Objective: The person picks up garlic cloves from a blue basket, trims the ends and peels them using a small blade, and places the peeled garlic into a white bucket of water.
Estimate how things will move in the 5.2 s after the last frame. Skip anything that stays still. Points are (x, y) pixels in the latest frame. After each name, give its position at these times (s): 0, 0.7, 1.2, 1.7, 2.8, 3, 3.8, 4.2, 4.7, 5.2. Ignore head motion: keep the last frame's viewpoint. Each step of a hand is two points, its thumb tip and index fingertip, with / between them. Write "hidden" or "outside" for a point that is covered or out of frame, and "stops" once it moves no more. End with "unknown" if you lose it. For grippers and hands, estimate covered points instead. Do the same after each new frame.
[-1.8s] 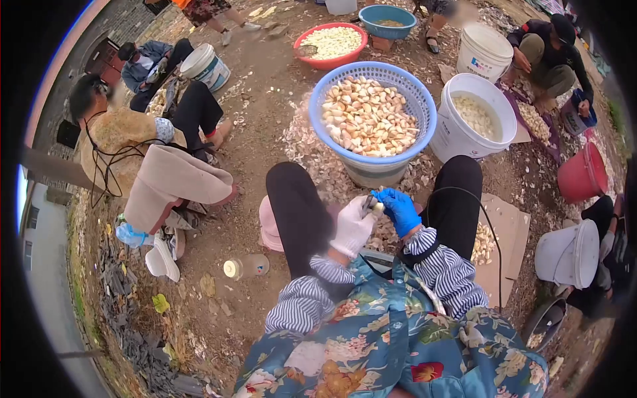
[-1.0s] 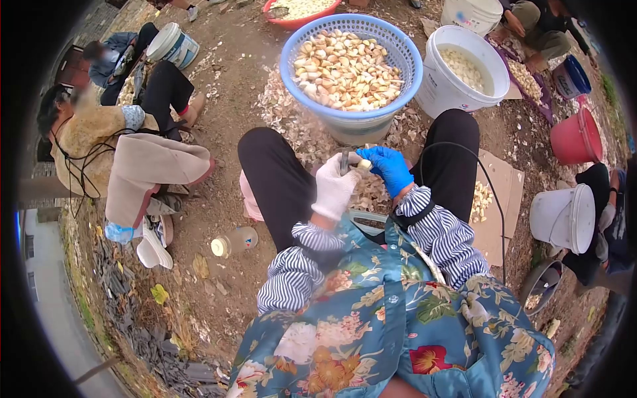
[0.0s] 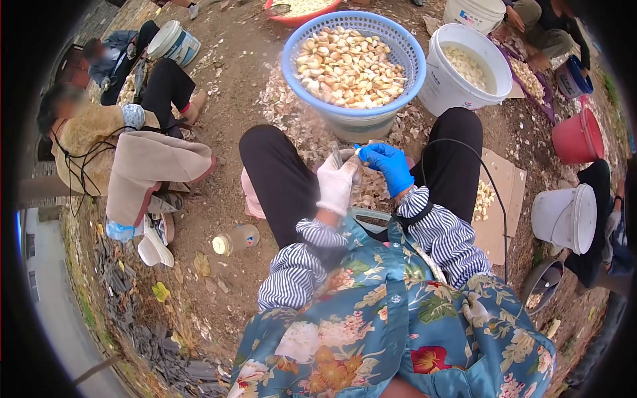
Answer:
small metal blade: (337, 158) (336, 159) (335, 156) (332, 174) (354, 163) (349, 163) (313, 162) (336, 156) (336, 159) (335, 161)
garlic clove: (357, 152) (359, 155) (354, 156) (337, 160) hidden hidden hidden hidden hidden hidden
garlic clove: hidden hidden hidden (367, 150) (361, 158) (357, 162) (360, 162) (358, 160) (358, 169) (359, 176)
left hand: (357, 158)/(357, 154) (352, 157)/(355, 153) (350, 158)/(353, 158) (326, 152)/(340, 152) (359, 166)/(356, 161) (359, 169)/(357, 165) (335, 158)/(335, 158) (355, 161)/(354, 158) (350, 167)/(350, 169) (354, 173)/(353, 175)
right hand: (364, 153)/(363, 151) (369, 154)/(366, 149) (360, 155)/(361, 153) (375, 145)/(363, 142) (365, 157)/(360, 151) (365, 163)/(359, 156) (363, 160)/(357, 158) (360, 163)/(357, 150) (358, 174)/(354, 155) (362, 178)/(355, 159)

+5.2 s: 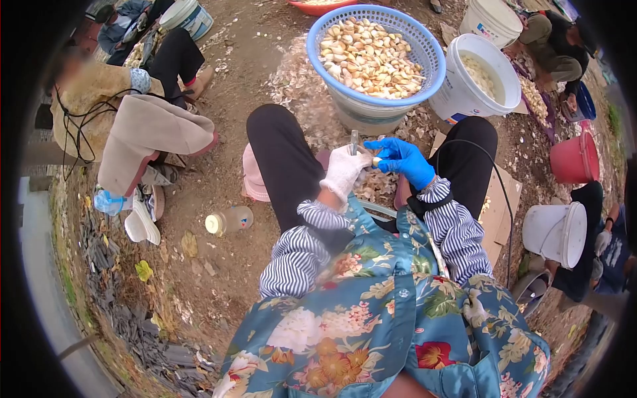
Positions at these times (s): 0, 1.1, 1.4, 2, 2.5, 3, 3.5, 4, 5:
garlic clove: (376, 161) (392, 140) (379, 143) (371, 154) (372, 152) (358, 156) hidden hidden hidden
left hand: (371, 158)/(370, 160) (348, 144)/(356, 143) (351, 143)/(359, 144) (365, 149)/(368, 148) (364, 147)/(371, 146) (358, 140)/(366, 141) (356, 134)/(362, 133) (352, 140)/(358, 138) (360, 144)/(363, 145)
right hand: (380, 163)/(374, 145) (400, 133)/(382, 133) (381, 145)/(377, 134) (368, 162)/(372, 138) (383, 152)/(382, 133) (397, 129)/(400, 104) (351, 65)/(348, 65) (367, 65)/(365, 57) (385, 94)/(379, 92)

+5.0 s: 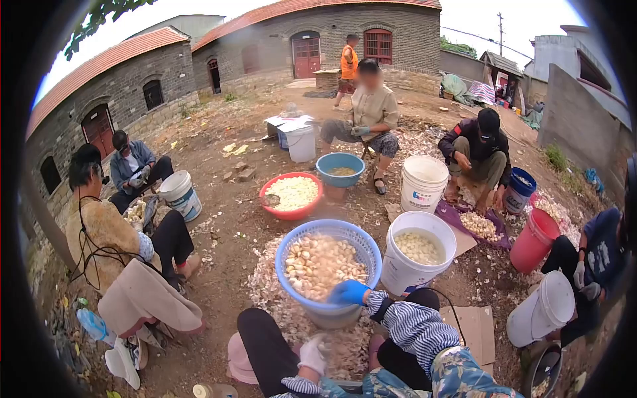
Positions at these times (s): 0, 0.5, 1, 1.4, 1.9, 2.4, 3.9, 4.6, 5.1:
small metal blade: hidden hidden hidden hidden (357, 308) (357, 314) (349, 327) (333, 333) (323, 337)
left hand: (322, 337)/(325, 338) (322, 336)/(324, 337) (324, 335)/(328, 335) (327, 336)/(335, 338) (371, 306)/(373, 307) (370, 309)/(370, 304) (359, 330)/(360, 327) (342, 331)/(346, 335) (318, 324)/(326, 329)
right hand: (334, 300)/(330, 298) (339, 301)/(336, 299) (361, 294)/(355, 283) (371, 313)/(363, 312) (375, 312)/(365, 309) (376, 313)/(369, 310) (360, 333)/(351, 311) (347, 330)/(343, 322) (348, 324)/(340, 322)

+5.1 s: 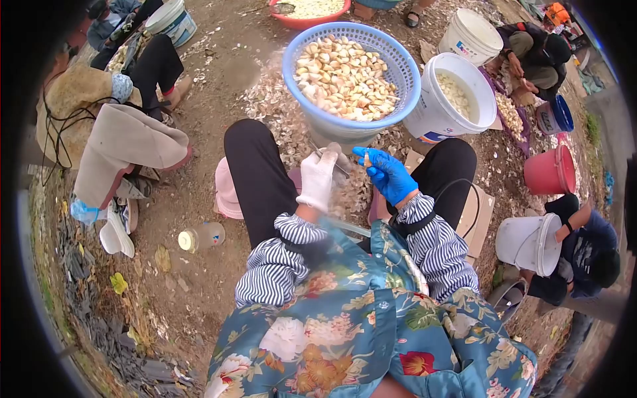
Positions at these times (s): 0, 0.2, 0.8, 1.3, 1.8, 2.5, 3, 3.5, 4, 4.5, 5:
small metal blade: (336, 167) (339, 161) (335, 164) (325, 158) (337, 162) (328, 162) (327, 164) (335, 164) (319, 157) (316, 148) (327, 154)
garlic clove: (367, 160) (367, 162) (356, 165) (356, 168) (355, 165) (348, 166) (381, 157) hidden hidden hidden hidden
garlic clove: hidden hidden hidden hidden hidden hidden hidden hidden hidden (341, 117) (354, 152)
left hand: (334, 147)/(343, 156) (338, 156)/(341, 151) (346, 165)/(347, 159) (325, 154)/(323, 148) (337, 158)/(337, 150) (325, 159)/(330, 155) (313, 158)/(319, 156) (325, 159)/(329, 154) (319, 153)/(325, 153) (320, 144)/(319, 139) (338, 157)/(337, 144)
right hand: (373, 155)/(362, 150) (369, 155)/(360, 149) (359, 157)/(354, 157) (360, 165)/(349, 158) (357, 169)/(352, 160) (355, 167)/(345, 159) (387, 146)/(374, 147) (456, 78)/(480, 68) (338, 85)/(332, 80) (353, 113)/(341, 110) (360, 145)/(352, 143)

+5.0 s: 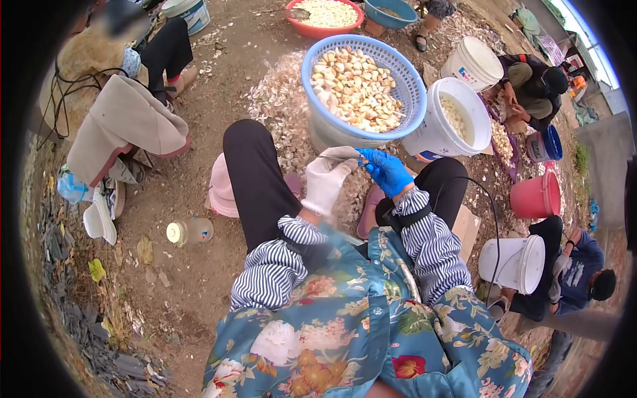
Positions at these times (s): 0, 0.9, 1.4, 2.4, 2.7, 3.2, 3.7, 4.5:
garlic clove: (362, 160) (360, 171) (361, 169) (358, 170) (355, 173) (355, 170) (399, 150) hidden
left hand: (351, 163)/(351, 149) (336, 155)/(336, 149) (346, 161)/(348, 155) (345, 161)/(346, 155) (335, 160)/(338, 156) (337, 162)/(341, 159) (340, 164)/(345, 162) (343, 158)/(345, 157)
right hand: (370, 154)/(362, 152) (366, 169)/(357, 162) (368, 168)/(360, 161) (366, 171)/(359, 164) (361, 173)/(353, 166) (362, 168)/(353, 163) (407, 145)/(399, 139) (375, 117)/(369, 110)

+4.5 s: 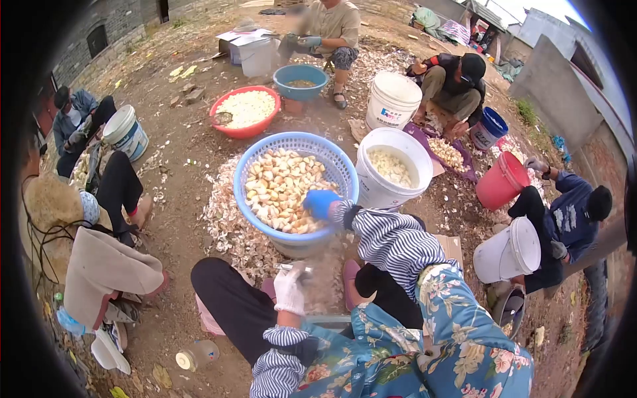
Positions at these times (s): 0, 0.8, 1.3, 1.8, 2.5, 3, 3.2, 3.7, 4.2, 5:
small metal blade: (296, 268) (281, 262) (292, 263) (297, 270) (297, 264) (294, 265) (291, 267) (302, 265) (296, 267) (302, 269)
garlic clove: hidden (321, 228) (315, 259) (315, 264) (320, 262) (316, 268) (319, 264) (323, 258) (313, 270) (319, 264)
left hand: (298, 265)/(300, 263) (288, 257)/(286, 252) (296, 261)/(294, 254) (295, 265)/(296, 261) (306, 264)/(303, 256) (298, 264)/(297, 263) (296, 269)/(292, 269) (302, 261)/(299, 258) (295, 262)/(295, 261) (308, 267)/(307, 261)
right hand: (315, 211)/(307, 206) (321, 238)/(315, 222) (315, 267)/(308, 250) (315, 266)/(309, 255) (319, 269)/(314, 257) (316, 275)/(309, 262) (317, 270)/(312, 258) (328, 254)/(319, 249) (318, 270)/(310, 268) (326, 264)/(319, 261)

